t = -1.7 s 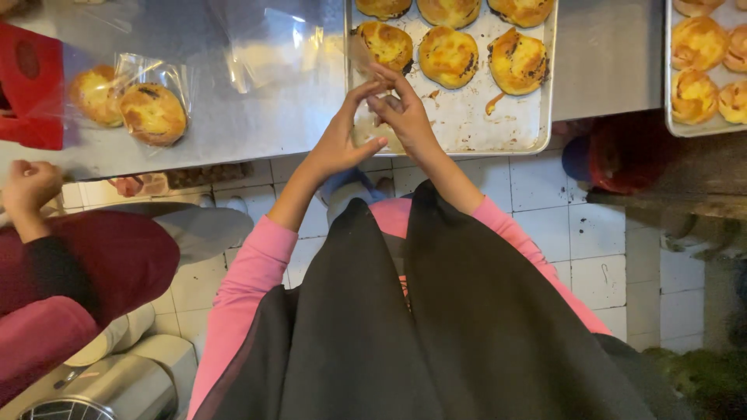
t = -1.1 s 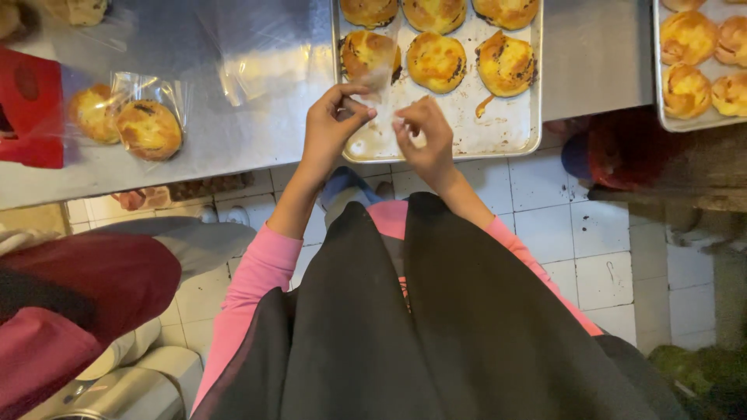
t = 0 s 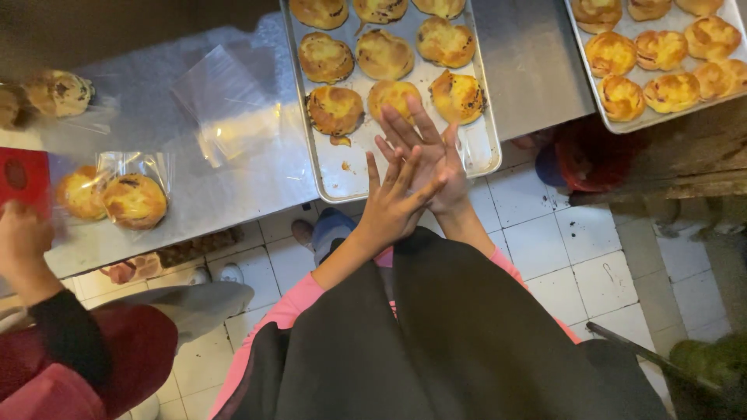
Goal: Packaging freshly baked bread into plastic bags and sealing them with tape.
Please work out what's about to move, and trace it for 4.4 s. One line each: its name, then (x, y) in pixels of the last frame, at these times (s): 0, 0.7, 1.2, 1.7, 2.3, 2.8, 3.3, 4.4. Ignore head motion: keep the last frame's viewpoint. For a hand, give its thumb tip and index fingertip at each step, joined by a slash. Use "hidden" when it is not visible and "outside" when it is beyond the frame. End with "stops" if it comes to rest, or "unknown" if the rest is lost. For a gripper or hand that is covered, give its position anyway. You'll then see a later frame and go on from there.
golden bun with dark filling: (458, 97) (458, 97) (452, 89) (448, 86) (466, 67) (357, 123) (322, 134) (161, 176)
clear plastic bag: (402, 103) (343, 120) (290, 138) (312, 137) (323, 133) (330, 134) (326, 135) (159, 169)
left hand: (425, 195)/(445, 175) (370, 129)/(338, 85) (256, 131)/(255, 125) (278, 134)/(288, 134) (289, 125)/(301, 123) (299, 137)/(310, 127) (290, 147)/(317, 124) (186, 202)/(168, 227)
right hand: (452, 123)/(413, 96) (368, 191)/(371, 137) (439, 116)/(471, 67) (445, 114)/(462, 54) (485, 71)/(480, 57) (364, 141)/(363, 91) (323, 143)/(330, 124) (323, 182)/(319, 173)

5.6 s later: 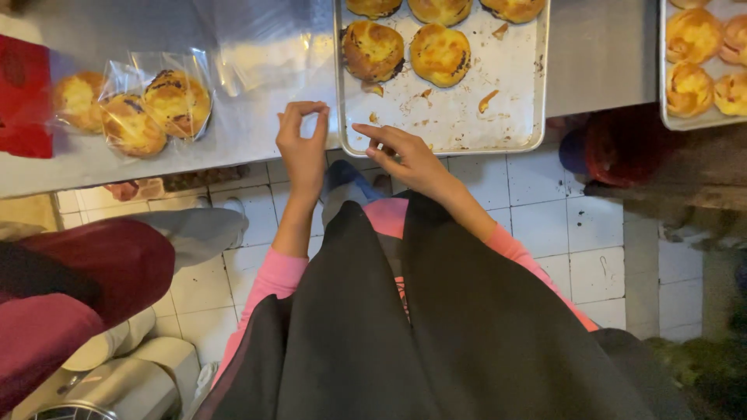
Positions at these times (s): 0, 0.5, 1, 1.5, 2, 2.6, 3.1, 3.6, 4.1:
round golden bun: (440, 55) (440, 55) (440, 55) (440, 55) (440, 55) (440, 55) (454, 53) (476, 39) (428, 54)
clear plastic bag: (292, 72) (383, 72) (427, 81) (453, 98) (400, 130) (350, 110) (314, 101) (324, 100) (337, 106)
left hand: (321, 108)/(319, 110) (389, 118)/(384, 114) (447, 156)/(471, 134) (439, 172)/(416, 100) (390, 111)/(366, 67) (309, 84)/(316, 71) (273, 88)/(296, 85) (291, 83)/(310, 84) (305, 89)/(323, 78)
right hand: (371, 149)/(361, 128) (417, 136)/(408, 109) (491, 127)/(459, 96) (451, 147)/(484, 93) (402, 173)/(395, 133) (400, 163)/(382, 141) (468, 44)/(484, 42) (507, 29)/outside (447, 49)/(463, 5)

